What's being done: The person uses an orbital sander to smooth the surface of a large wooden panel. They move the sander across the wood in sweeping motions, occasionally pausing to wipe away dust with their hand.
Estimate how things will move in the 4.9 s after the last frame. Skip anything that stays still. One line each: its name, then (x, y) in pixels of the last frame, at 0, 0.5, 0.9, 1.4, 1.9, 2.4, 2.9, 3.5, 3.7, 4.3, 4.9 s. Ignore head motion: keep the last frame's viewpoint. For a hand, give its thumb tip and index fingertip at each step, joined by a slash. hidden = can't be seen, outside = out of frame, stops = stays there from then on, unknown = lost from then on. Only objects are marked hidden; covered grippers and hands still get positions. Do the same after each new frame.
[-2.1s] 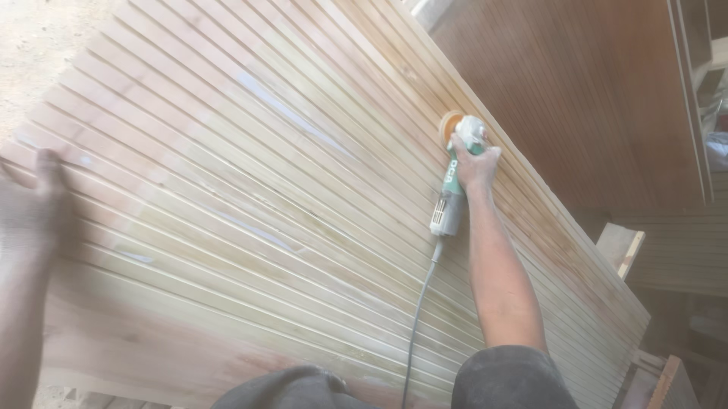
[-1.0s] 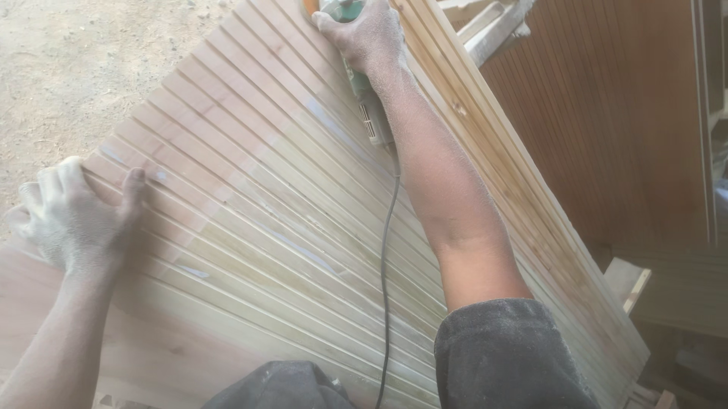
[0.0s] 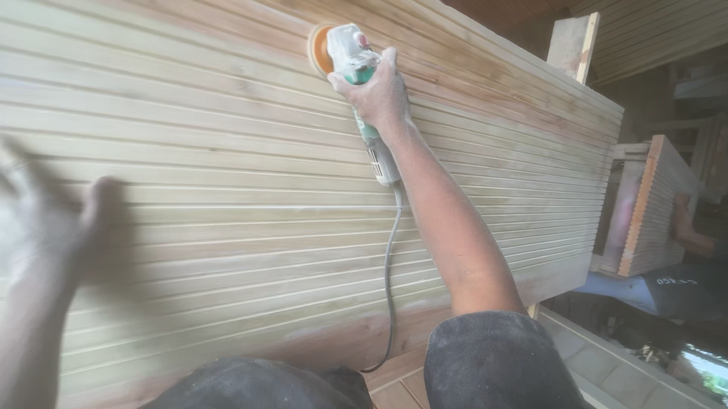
green and grey corded sander with orange disc: (362, 91) (428, 92) (442, 81) (484, 90) (542, 107) (530, 138) (462, 124) (393, 119) (372, 124) (262, 81) (125, 80)
right hand: (331, 78)/(372, 60) (405, 76)/(439, 64) (424, 64)/(456, 55) (470, 67)/(494, 61) (540, 84)/(562, 89) (529, 116)/(557, 124) (448, 107)/(481, 102) (368, 105)/(410, 94) (351, 110)/(393, 98) (225, 65)/(271, 45) (57, 67)/(113, 28)

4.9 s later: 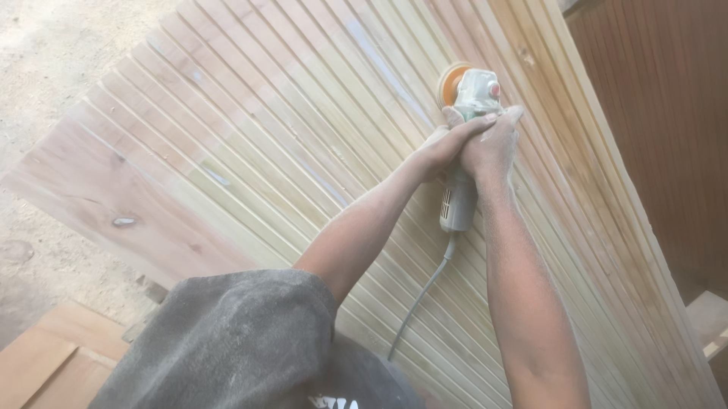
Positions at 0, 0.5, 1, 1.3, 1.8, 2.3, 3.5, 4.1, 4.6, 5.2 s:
green and grey corded sander with orange disc: (466, 136) (438, 80) (415, 7) outside (369, 69) (443, 197) (546, 284) (595, 340) (613, 393) (572, 374)
left hand: (491, 111)/(475, 122) (461, 54)/(450, 78) outside/(422, 10) outside (378, 61)/(396, 69) (454, 197)/(450, 192) (485, 218)/(498, 176) (521, 311)/(546, 281) (527, 317)/(551, 288) (513, 343)/(537, 314)
right hand: (446, 105)/(499, 109) (410, 51)/(467, 53) outside outside (340, 68)/(397, 51) (422, 194)/(469, 188) (540, 264)/(576, 277) (598, 316)/(625, 337) (625, 372)/(637, 397) (578, 352)/(597, 367)

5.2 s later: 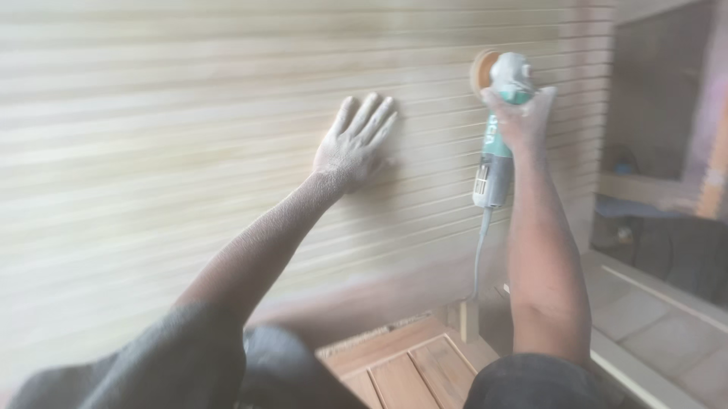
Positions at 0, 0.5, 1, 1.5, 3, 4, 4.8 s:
green and grey corded sander with orange disc: (500, 119) (394, 144) (271, 168) (63, 187) outside (262, 135) (455, 121)
left hand: (389, 158)/(390, 106) (218, 224)/(183, 188) (267, 158)/(286, 158) (11, 176)/(95, 164) outside/(23, 161) (220, 171)/(209, 149) (317, 161)/(296, 106)
right hand: (484, 93)/(526, 84) (370, 124)/(412, 102) (237, 164)/(283, 131) (4, 197)/(47, 154) (5, 179)/(23, 162) (228, 129)/(269, 105) (440, 100)/(476, 93)

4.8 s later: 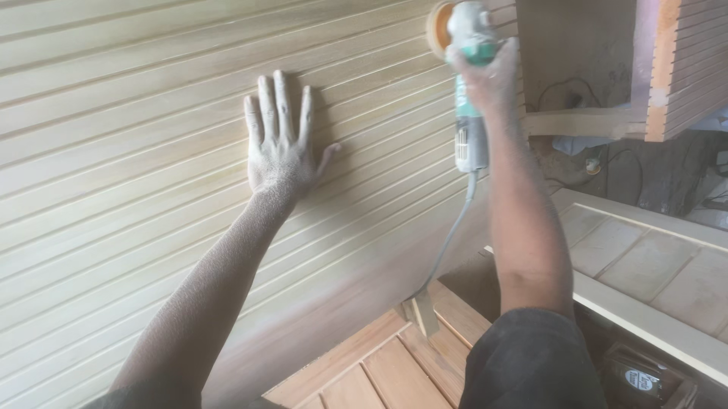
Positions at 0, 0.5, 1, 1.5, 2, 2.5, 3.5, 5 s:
green and grey corded sander with orange disc: (470, 80) (518, 104) (406, 132) (321, 171) (213, 199) outside outside (268, 241)
left hand: (335, 147)/(303, 89) (340, 147)/(317, 88) (274, 171)/(253, 120) outside outside outside outside outside
right hand: (452, 59)/(488, 46) (509, 80)/(540, 75) (373, 113)/(413, 90) (295, 161)/(334, 138) (176, 199)/(216, 163) outside outside (240, 237)/(277, 214)

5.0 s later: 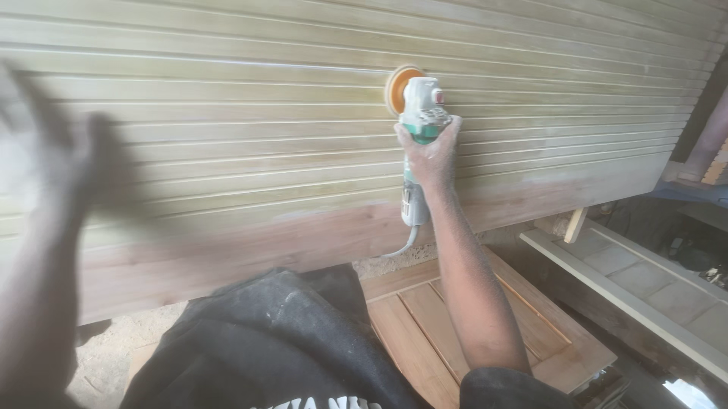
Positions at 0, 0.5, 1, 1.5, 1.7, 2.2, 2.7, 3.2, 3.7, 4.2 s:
green and grey corded sander with orange disc: (419, 139) (500, 95) (557, 72) (625, 59) (622, 85) (556, 85) (429, 104) (298, 141) (178, 190) (34, 188)
left hand: (149, 92)/(82, 39) (384, 91)/(378, 29) (438, 79)/(438, 20) (479, 92)/(486, 38) (478, 91)/(486, 37) (437, 100)/(456, 51) (438, 118)/(410, 100) (296, 131)/(313, 121) (163, 183)/(199, 161) (18, 188)/(85, 160)
right hand: (398, 127)/(434, 116) (483, 76)/(516, 71) (551, 48)/(583, 42) (625, 36)/(643, 32) (625, 59)/(641, 53) (548, 65)/(577, 67) (408, 99)/(443, 77) (268, 154)/(301, 114) (140, 215)/(162, 168) outside/(2, 169)

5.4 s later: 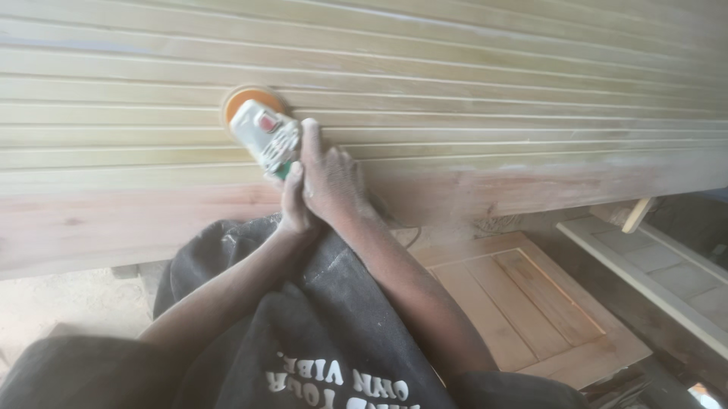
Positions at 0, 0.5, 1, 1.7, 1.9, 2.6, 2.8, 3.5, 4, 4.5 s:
green and grey corded sander with orange disc: (290, 161) (331, 150) (384, 114) (539, 70) (579, 58) (647, 80) (609, 81) (401, 126) (155, 170) outside
left hand: (302, 169)/(313, 135) (341, 154)/(340, 127) (402, 115)/(394, 89) (459, 66)/(462, 16) (493, 67)/(491, 16) (521, 69)/(527, 20) (516, 68)/(539, 31) (416, 118)/(400, 119) (131, 163)/(169, 145) outside
right hand: (297, 160)/(307, 134) (319, 151)/(350, 114) (371, 112)/(415, 84) (517, 60)/(554, 50) (559, 45)/(592, 39) (655, 46)/(671, 40) (613, 54)/(635, 53) (379, 120)/(415, 92) (125, 186)/(141, 137) outside

